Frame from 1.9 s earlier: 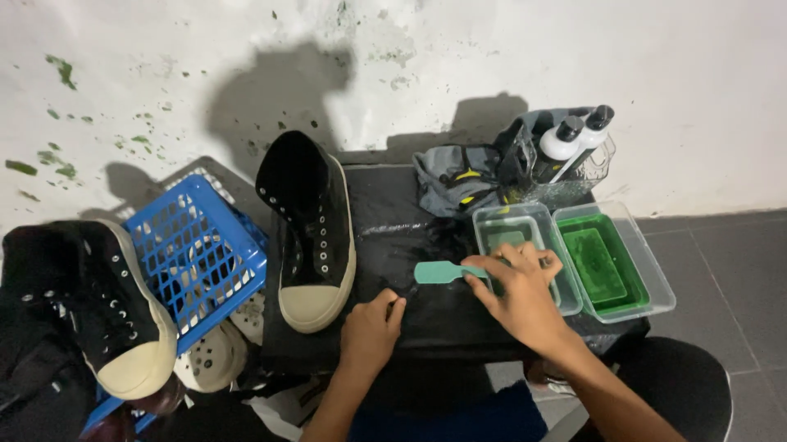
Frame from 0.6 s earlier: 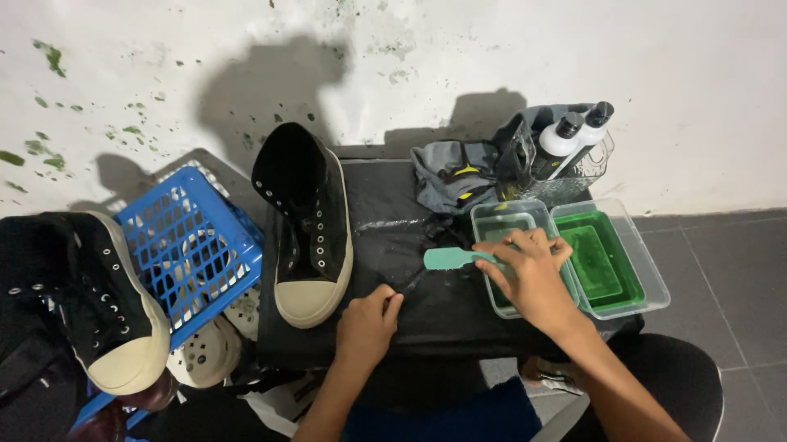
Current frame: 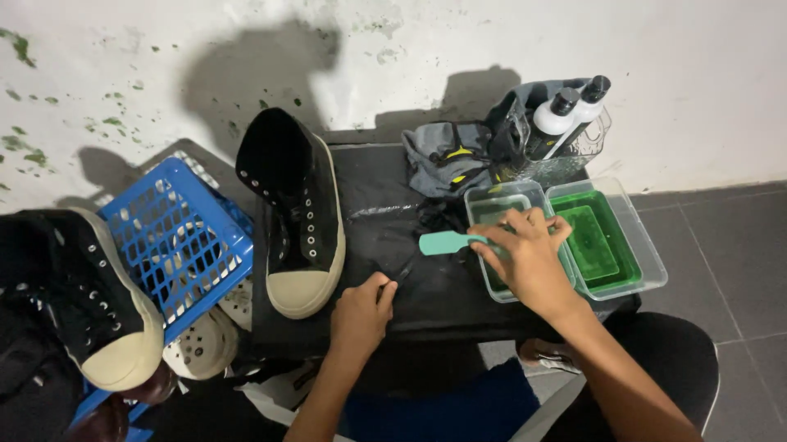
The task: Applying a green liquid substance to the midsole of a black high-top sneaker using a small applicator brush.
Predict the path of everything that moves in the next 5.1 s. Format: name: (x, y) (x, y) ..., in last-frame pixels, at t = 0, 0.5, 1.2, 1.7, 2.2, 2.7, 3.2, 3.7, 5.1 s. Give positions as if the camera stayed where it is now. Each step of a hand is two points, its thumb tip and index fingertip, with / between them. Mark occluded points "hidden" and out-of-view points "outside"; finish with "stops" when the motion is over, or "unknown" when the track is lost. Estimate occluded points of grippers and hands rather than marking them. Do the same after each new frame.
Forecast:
small teal brush: (455, 242) (443, 252) (453, 252) (439, 270) (535, 200) (536, 222) (433, 276) (428, 284) (433, 276)
left hand: (393, 284)/(389, 299) (397, 285)/(391, 294) (403, 301)/(404, 291) (386, 308)/(400, 293) (391, 308)/(392, 297) (386, 311)/(393, 293) (388, 310)/(399, 303) (378, 325)/(393, 305) (384, 312)/(394, 306)
right hand: (472, 250)/(474, 238) (462, 260)/(459, 247) (468, 266)/(465, 242) (453, 279)/(448, 261) (549, 215)/(559, 201) (541, 229)/(554, 219) (443, 282)/(447, 267) (447, 294)/(443, 255) (448, 285)/(437, 274)

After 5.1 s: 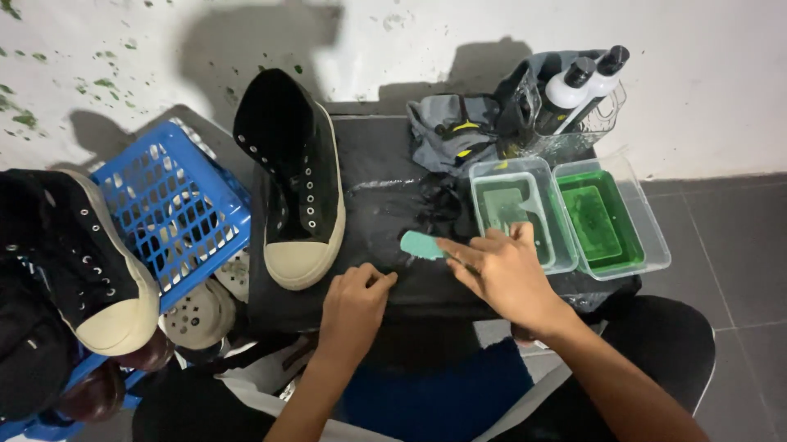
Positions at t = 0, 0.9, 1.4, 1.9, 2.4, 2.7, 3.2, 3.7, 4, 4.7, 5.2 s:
small teal brush: (434, 249) (437, 242) (431, 248) (425, 260) (464, 217) (451, 231) (456, 224) (464, 219) (474, 209) (546, 189) (541, 195)
right hand: (449, 259)/(439, 248) (451, 257)/(454, 261) (449, 261)/(440, 257) (441, 266)/(435, 262) (474, 240)/(473, 228) (463, 241)/(462, 236) (469, 234)/(471, 227) (484, 227)/(475, 220) (495, 224)/(480, 204) (568, 198)/(567, 188) (561, 208)/(558, 193)

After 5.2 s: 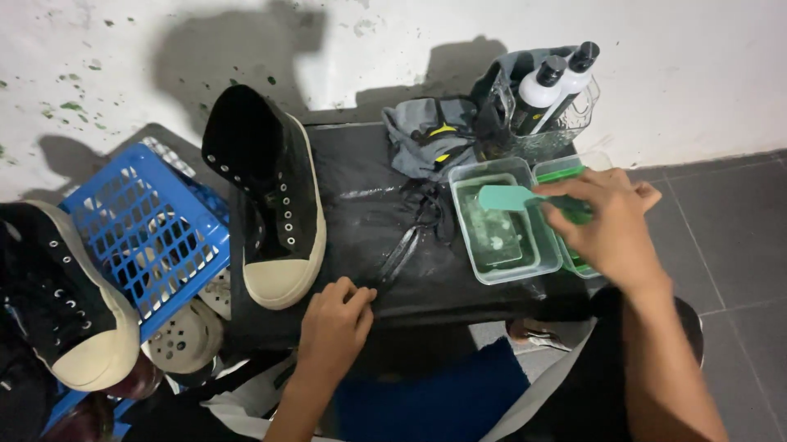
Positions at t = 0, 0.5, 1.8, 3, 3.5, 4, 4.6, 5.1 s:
small teal brush: (520, 199) (499, 191) (421, 266) (429, 239) (426, 241) (410, 259) (419, 252) (428, 240)
black shoelace: (416, 228) (415, 229) (409, 237) (403, 246) (408, 225) (410, 229) (406, 233) (410, 225)
left hand: (367, 304)/(372, 296) (374, 295)/(383, 286) (370, 287)/(355, 296) (371, 289)/(363, 294) (376, 287)/(371, 296) (371, 284)/(367, 288) stops
right hand: (541, 210)/(537, 195) (518, 208)/(514, 193) (443, 275)/(428, 271) (446, 254)/(437, 230) (444, 261)/(437, 232) (427, 266)/(416, 254) (434, 263)/(428, 257) (443, 252)/(437, 243)

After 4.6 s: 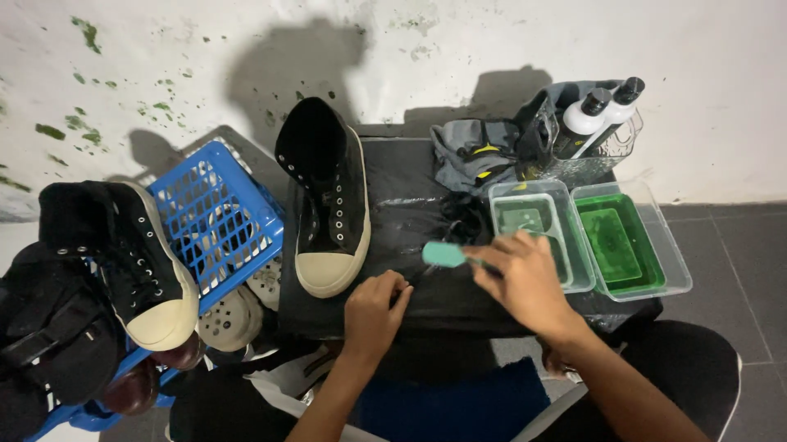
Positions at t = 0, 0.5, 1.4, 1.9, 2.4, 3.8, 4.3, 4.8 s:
small teal brush: (456, 257) (466, 247) (457, 259) (495, 225) (477, 233) (481, 233) (469, 239) (454, 263)
black shoelace: (444, 239) (448, 233) (452, 239) (444, 249) (430, 256) (440, 248) (434, 255) (442, 248)
left hand: (409, 289)/(402, 288) (409, 290)/(400, 289) (409, 289)/(402, 290) (404, 289)/(410, 281) (391, 288)/(397, 308) (424, 275)/(422, 262) (418, 276)/(416, 277) (418, 280)/(414, 283)
right hand: (470, 268)/(464, 262) (479, 259)/(474, 251) (467, 273)/(465, 257) (509, 239)/(507, 222) (486, 252)/(488, 226) (495, 248)/(490, 236) (488, 250)/(479, 243) (469, 268)/(463, 262)

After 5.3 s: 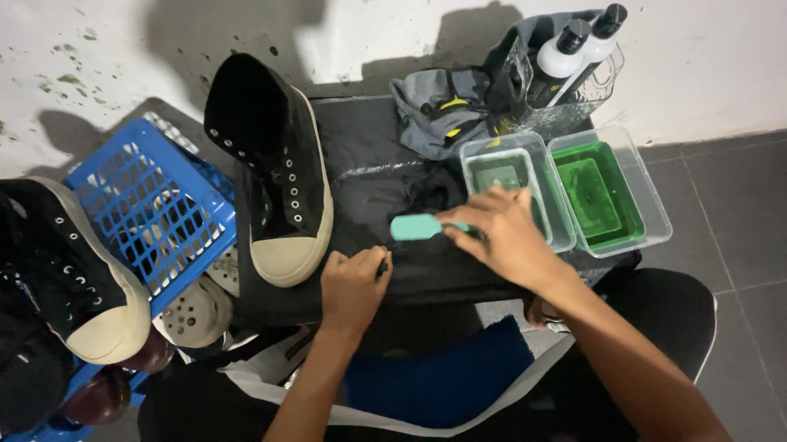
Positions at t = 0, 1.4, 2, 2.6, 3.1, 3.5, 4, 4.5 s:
small teal brush: (430, 226) (433, 221) (428, 239) (450, 206) (458, 194) (458, 192) (454, 196) (459, 192)
black shoelace: (412, 209) (403, 239) (400, 224) (398, 237) (406, 227) (405, 215) stops
left hand: (387, 258)/(384, 261) (387, 274)/(381, 278) (376, 259)/(370, 276) (373, 277)/(364, 286) (415, 249)/(393, 212) (393, 243)/(388, 242) (381, 244)/(390, 226) (376, 249)/(391, 236)
right hand: (444, 232)/(437, 226) (448, 228)/(444, 219) (441, 241)/(435, 232) (467, 215)/(460, 205) (478, 205)/(469, 193) (469, 201)/(471, 195) (464, 205)/(464, 198) (470, 204)/(476, 201)

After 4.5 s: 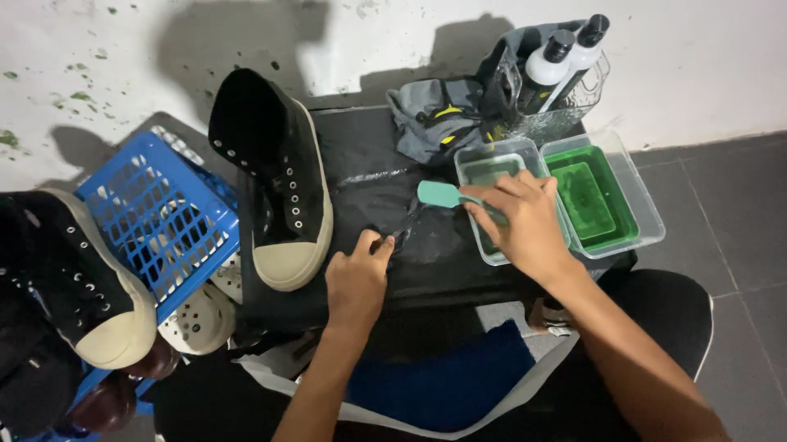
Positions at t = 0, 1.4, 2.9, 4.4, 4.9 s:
small teal brush: (453, 196) (442, 215) (443, 205) (437, 221) (446, 205)
black shoelace: (407, 223) (390, 238) (388, 240) (384, 249) (399, 232)
left hand: (375, 254)/(389, 242) (380, 264)/(362, 270) (356, 285)/(348, 283) (351, 287)/(342, 293) (384, 245)/(378, 246)
right hand: (464, 208)/(469, 206) (457, 222)/(453, 217) (464, 216)/(454, 207) (457, 219)/(446, 216) (469, 213)/(457, 203)

